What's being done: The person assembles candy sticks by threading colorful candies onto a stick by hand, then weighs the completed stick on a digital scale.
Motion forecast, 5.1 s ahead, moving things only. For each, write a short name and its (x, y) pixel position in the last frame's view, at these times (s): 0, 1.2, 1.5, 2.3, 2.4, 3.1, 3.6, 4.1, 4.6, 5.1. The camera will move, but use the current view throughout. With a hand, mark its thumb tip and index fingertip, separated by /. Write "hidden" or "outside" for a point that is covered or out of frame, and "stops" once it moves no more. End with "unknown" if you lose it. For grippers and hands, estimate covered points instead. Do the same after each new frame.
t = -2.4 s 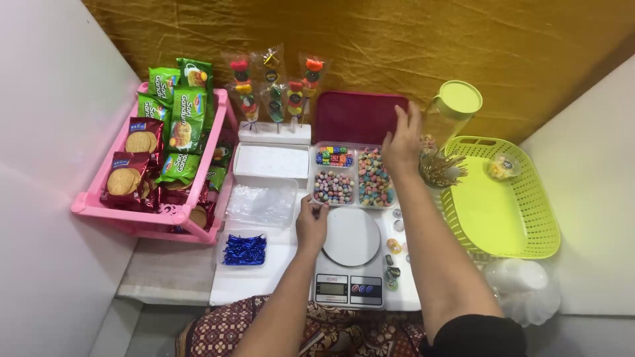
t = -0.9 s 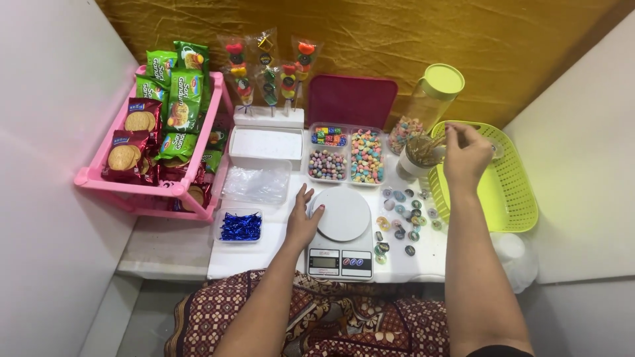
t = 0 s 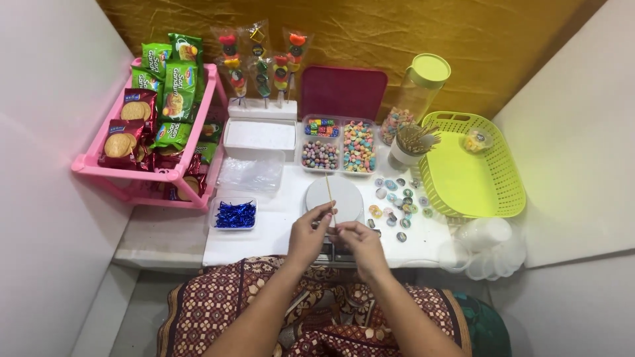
green cube candy: hidden hidden hidden hidden hidden hidden hidden hidden (320, 168) (311, 197)
left hand: (329, 216)/(334, 204) (315, 161)/(316, 164) (308, 145)/(312, 132) (311, 142)/(313, 132) (311, 142)/(313, 132) (318, 140)/(317, 134) (311, 133)/(313, 129) (308, 132)/(311, 126) (321, 175)/(322, 163) (311, 204)/(313, 191)
right hand: (340, 232)/(337, 225) (353, 219)/(348, 224) (353, 218)/(347, 223) (350, 216)/(345, 221) (350, 217)/(345, 221) (349, 217)/(345, 221) (348, 217)/(344, 221) (348, 217)/(344, 222) (350, 218)/(344, 220) (354, 219)/(350, 217)

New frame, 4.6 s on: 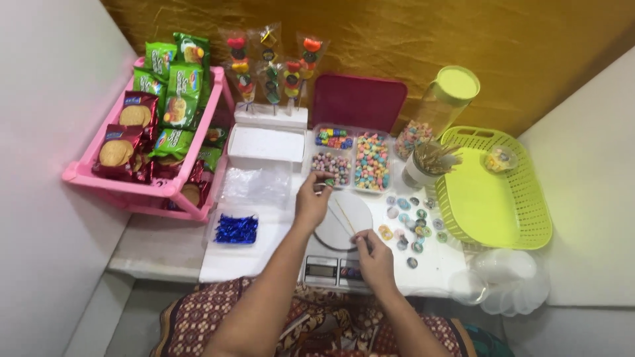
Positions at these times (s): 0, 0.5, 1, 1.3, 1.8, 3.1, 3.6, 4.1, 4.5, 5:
thin wooden skewers: (344, 218) (342, 225) (341, 227) stops
green cube candy: (329, 182) (319, 213) (320, 212) (322, 213) (320, 211) (326, 215) (328, 217) (331, 220) stops
left hand: (330, 190)/(332, 177) (318, 221)/(321, 206) (320, 219)/(320, 204) (321, 219)/(318, 201) (318, 218)/(317, 208) (324, 220)/(315, 202) (327, 221)/(317, 204) (330, 223)/(319, 206) stops

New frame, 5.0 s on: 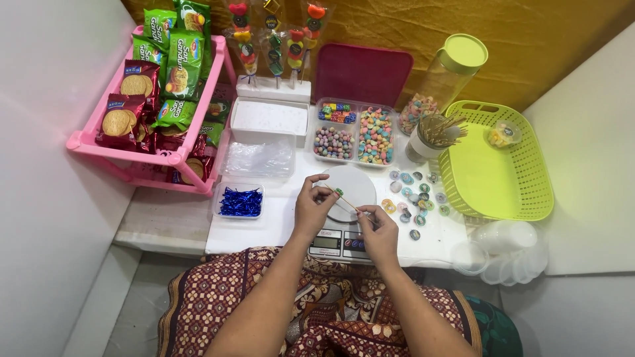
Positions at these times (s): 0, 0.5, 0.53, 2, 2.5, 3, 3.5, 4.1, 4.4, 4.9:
red cube candy: hidden hidden hidden hidden hidden hidden hidden (329, 143) (320, 172) (314, 188)
left hand: (337, 196)/(328, 179) (332, 194)/(329, 179) (333, 195)/(329, 179) (329, 189)/(330, 179) (316, 173)/(317, 162) (332, 123)/(335, 108) (335, 116)/(340, 107) (329, 148)/(328, 140) (321, 174)/(317, 170) (314, 191)/(309, 185)

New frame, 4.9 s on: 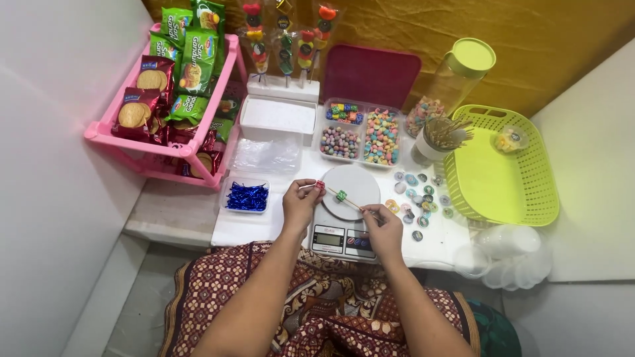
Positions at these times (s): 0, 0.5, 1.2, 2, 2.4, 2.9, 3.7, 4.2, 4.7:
red cube candy: (319, 185) (324, 186) (327, 187) (328, 188) (329, 188) (330, 189) (332, 190) stops
left hand: (319, 189)/(315, 183) (323, 189)/(320, 184) (324, 191)/(322, 186) (326, 193)/(322, 183) (326, 193)/(319, 181) (327, 192)/(320, 180) (330, 193)/(322, 180) (331, 194)/(324, 179) (335, 197)/(329, 180)
right hand: (364, 212)/(361, 209) (363, 211)/(360, 209) (362, 212)/(359, 208) (360, 212)/(359, 208) (360, 212)/(359, 207) (359, 212)/(358, 207) (358, 213)/(359, 207) (360, 213)/(358, 208) (363, 218)/(349, 201)

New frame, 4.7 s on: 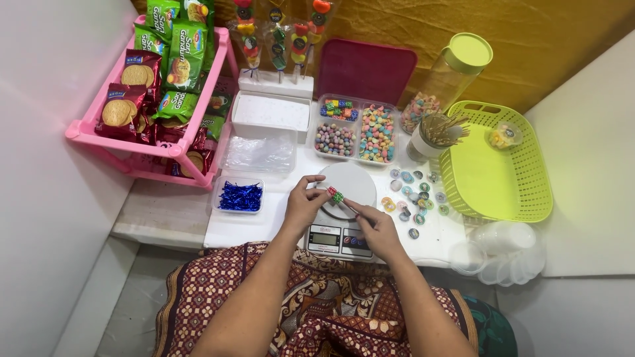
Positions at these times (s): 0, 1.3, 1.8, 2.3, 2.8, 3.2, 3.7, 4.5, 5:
green cube candy: hidden hidden hidden hidden hidden hidden hidden (330, 133) (317, 187)
left hand: (332, 196)/(325, 179) (329, 194)/(325, 179) (330, 194)/(326, 179) (331, 194)/(326, 179) (326, 189)/(324, 176) (329, 154)/(329, 141) (324, 109)/(330, 94) (329, 141)/(328, 133) (314, 192)/(316, 181)

